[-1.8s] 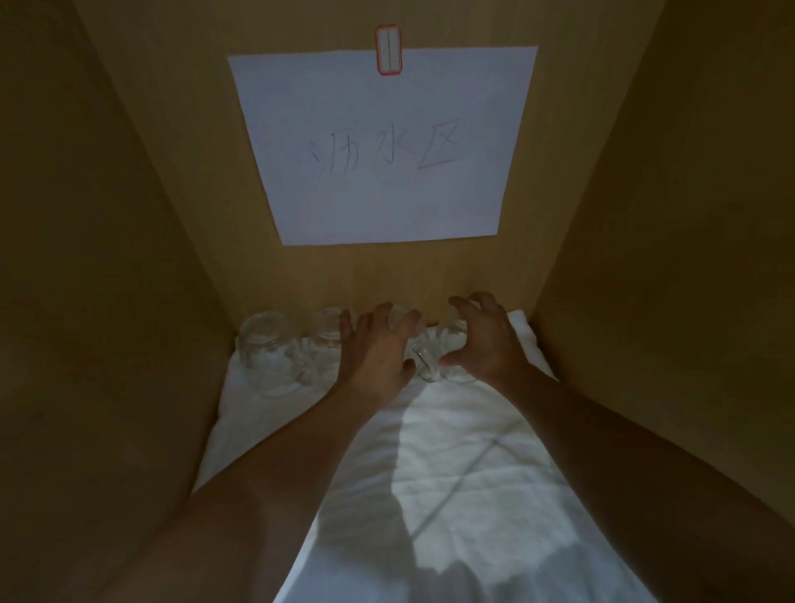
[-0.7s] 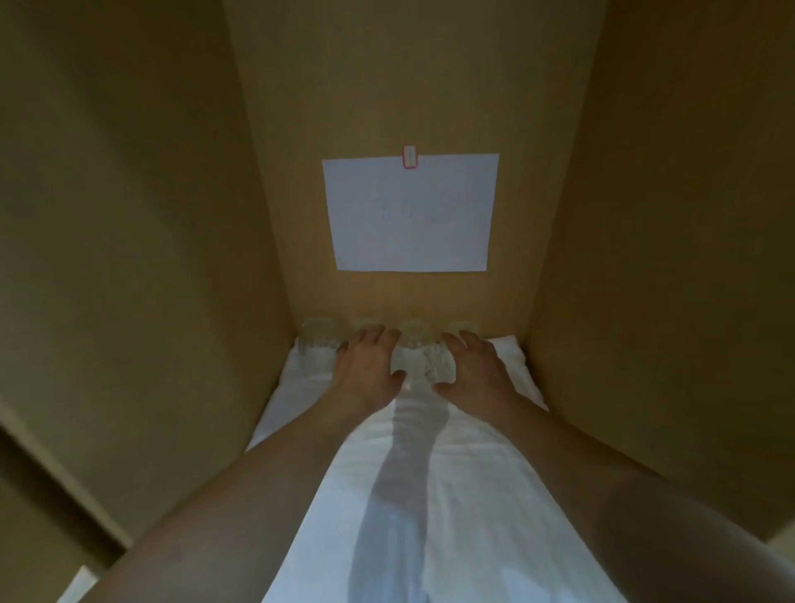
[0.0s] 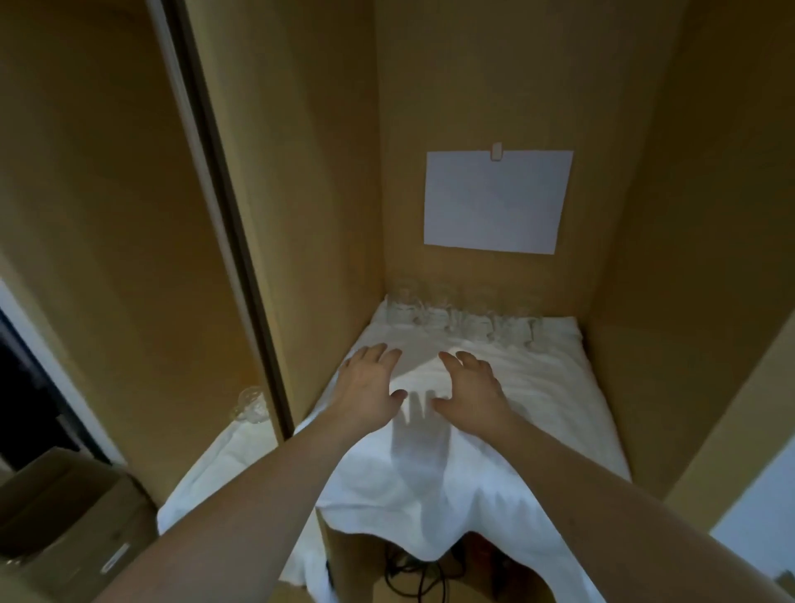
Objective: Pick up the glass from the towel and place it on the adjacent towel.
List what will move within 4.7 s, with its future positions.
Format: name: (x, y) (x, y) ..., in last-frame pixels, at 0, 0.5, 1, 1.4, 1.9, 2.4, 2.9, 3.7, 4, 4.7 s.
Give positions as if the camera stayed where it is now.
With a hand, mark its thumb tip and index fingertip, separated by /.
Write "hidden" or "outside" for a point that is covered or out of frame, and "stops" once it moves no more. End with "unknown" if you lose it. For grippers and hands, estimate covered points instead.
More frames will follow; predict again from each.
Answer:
left hand: (405, 387)/(396, 345) (253, 458)/(257, 405) (90, 528)/(100, 463) (74, 501)/(78, 452) (131, 454)/(133, 421) (180, 426)/(189, 399) (207, 408)/(223, 388) (282, 436)/(287, 430) (308, 446)/(310, 443) (324, 450)/(328, 457)
right hand: (431, 396)/(444, 349) (297, 465)/(326, 402) (129, 541)/(175, 463) (110, 509)/(149, 448) (167, 462)/(199, 424) (203, 439)/(240, 419) (220, 444)/(260, 435) (288, 468)/(313, 479) (306, 477)/(331, 487) (311, 484)/(310, 490)

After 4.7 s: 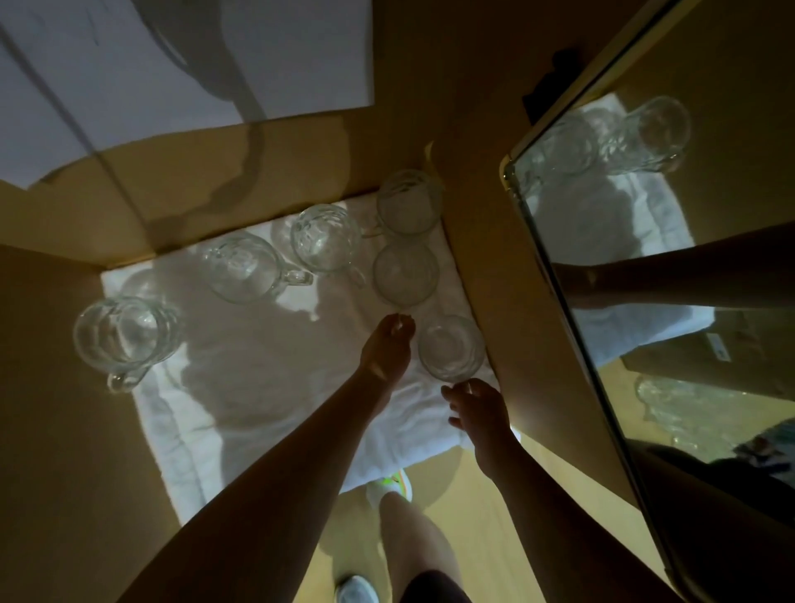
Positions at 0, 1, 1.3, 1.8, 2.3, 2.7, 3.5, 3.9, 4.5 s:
clear glass mug: (405, 275) (293, 464) outside hidden hidden hidden hidden hidden hidden
clear glass mug: (450, 348) (440, 458) outside hidden hidden hidden hidden hidden hidden
left hand: (409, 324)/(410, 321) (293, 474)/(307, 511) outside unknown
right hand: (443, 389)/(448, 396) (432, 498)/(443, 514) outside unknown

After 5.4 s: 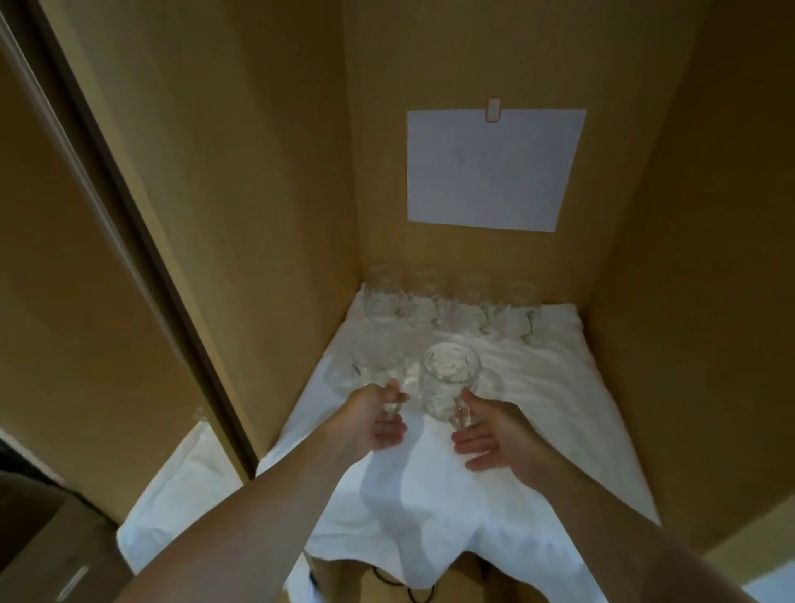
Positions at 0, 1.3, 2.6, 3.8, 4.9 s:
clear glass mug: (378, 362) (384, 321) (372, 324) stops
clear glass mug: (450, 380) (461, 333) (416, 327) (424, 324) (424, 324)
left hand: (399, 391)/(406, 403) (398, 353)/(376, 320) (375, 326)/(384, 293) (412, 326)/(398, 291) (292, 471)/(280, 415)
right hand: (462, 392)/(458, 418) (463, 359)/(473, 332) (427, 326)/(402, 289) (434, 352)/(432, 303) (316, 485)/(320, 410)

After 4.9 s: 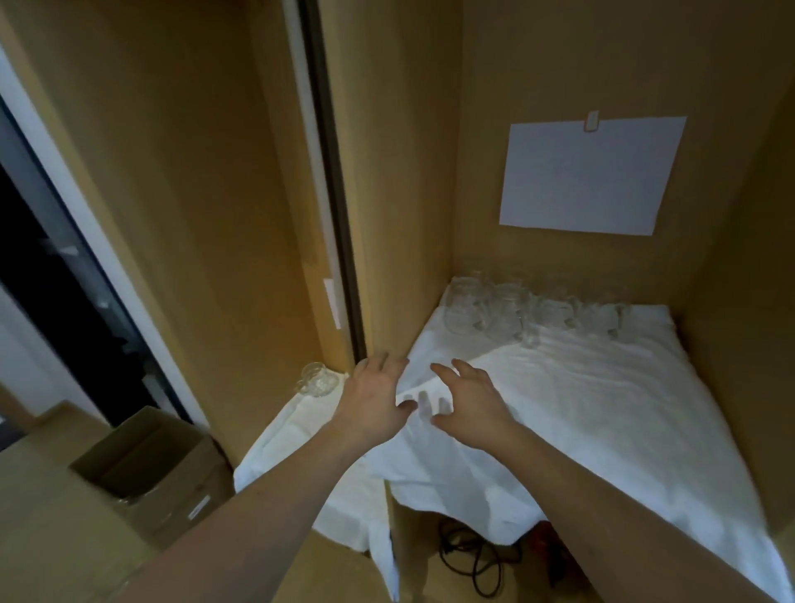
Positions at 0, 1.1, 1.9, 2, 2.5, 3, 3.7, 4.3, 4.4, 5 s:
clear glass mug: (316, 379) (316, 379) (316, 379) (316, 379) (316, 379) (316, 379) (316, 379) (309, 382) (310, 381) (295, 362)
clear glass mug: hidden (357, 385) (357, 385) (357, 385) (357, 385) (357, 385) (357, 385) (360, 389) (356, 389) (332, 372)
left hand: (415, 400)/(404, 358) (200, 440)/(199, 402) (240, 389)/(237, 368) (245, 385)/(242, 365) (263, 371)/(264, 356) (286, 368)/(284, 358) (307, 389)/(295, 378) (310, 393)/(308, 397) (309, 394)/(307, 396) (294, 369)/(292, 374)
right hand: (431, 415)/(434, 360) (224, 455)/(248, 405) (255, 401)/(277, 375) (259, 397)/(281, 374) (274, 388)/(300, 374) (307, 388)/(330, 382) (344, 396)/(368, 387) (344, 397)/(346, 400) (344, 397)/(345, 400) (326, 374)/(320, 380)

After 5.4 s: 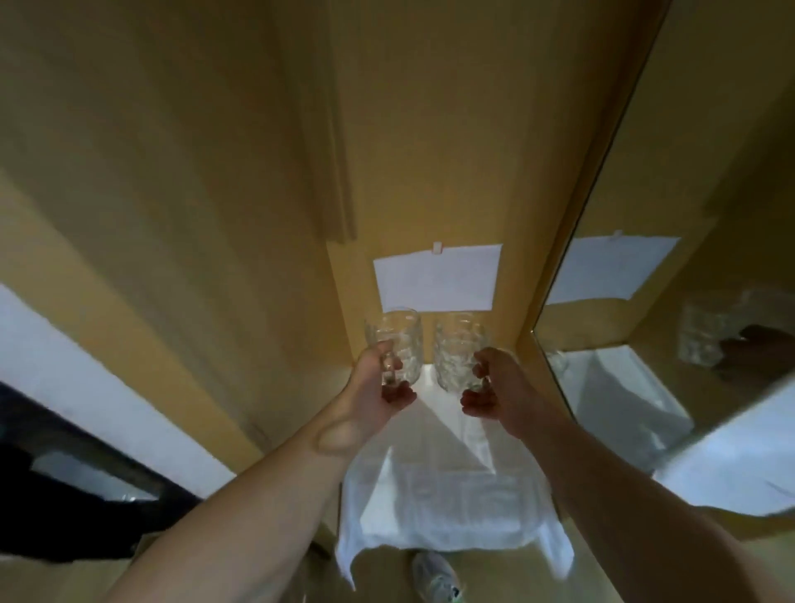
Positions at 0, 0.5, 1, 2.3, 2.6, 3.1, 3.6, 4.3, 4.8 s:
clear glass mug: (395, 346) (389, 338) (507, 443) outside outside outside outside outside outside
clear glass mug: (460, 352) (529, 371) (686, 484) outside outside outside outside outside outside
left hand: (394, 346)/(395, 365) (389, 360)/(399, 390) (528, 489)/(540, 562) outside outside outside outside outside outside
right hand: (473, 357)/(475, 373) (563, 390)/(570, 423) (766, 537)/outside outside outside outside outside outside outside

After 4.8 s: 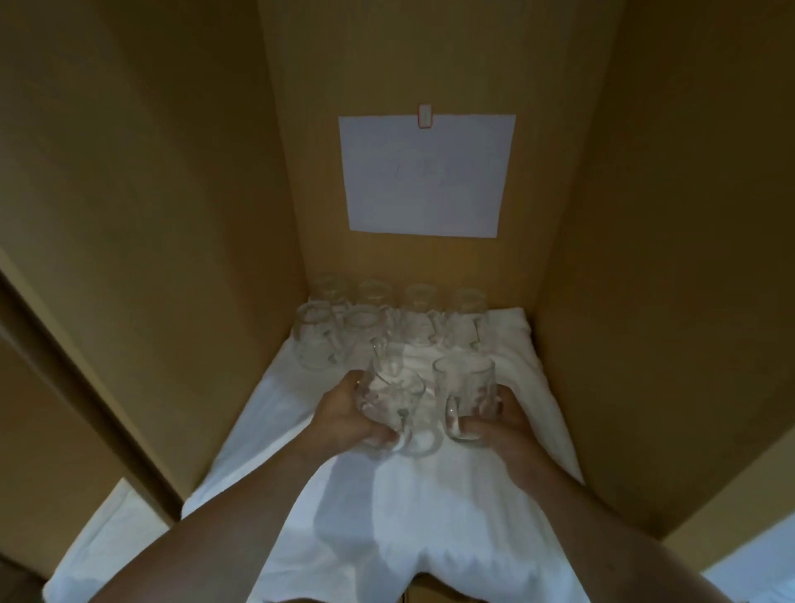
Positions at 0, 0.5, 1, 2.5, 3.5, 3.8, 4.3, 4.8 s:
clear glass mug: (390, 399) (423, 364) (410, 355) (413, 344) (413, 344) (413, 344) (413, 344) hidden
clear glass mug: (466, 394) (487, 363) (459, 364) (464, 351) (464, 351) (464, 351) (464, 351) hidden
left hand: (394, 445)/(376, 387) (421, 384)/(417, 330) (428, 349)/(422, 320) (435, 391)/(421, 347) (185, 592)/(168, 520) outside outside outside
right hand: (452, 430)/(470, 388) (480, 374)/(502, 329) (469, 363)/(444, 325) (473, 421)/(467, 355) (237, 594)/(259, 490) outside/(73, 574) outside outside

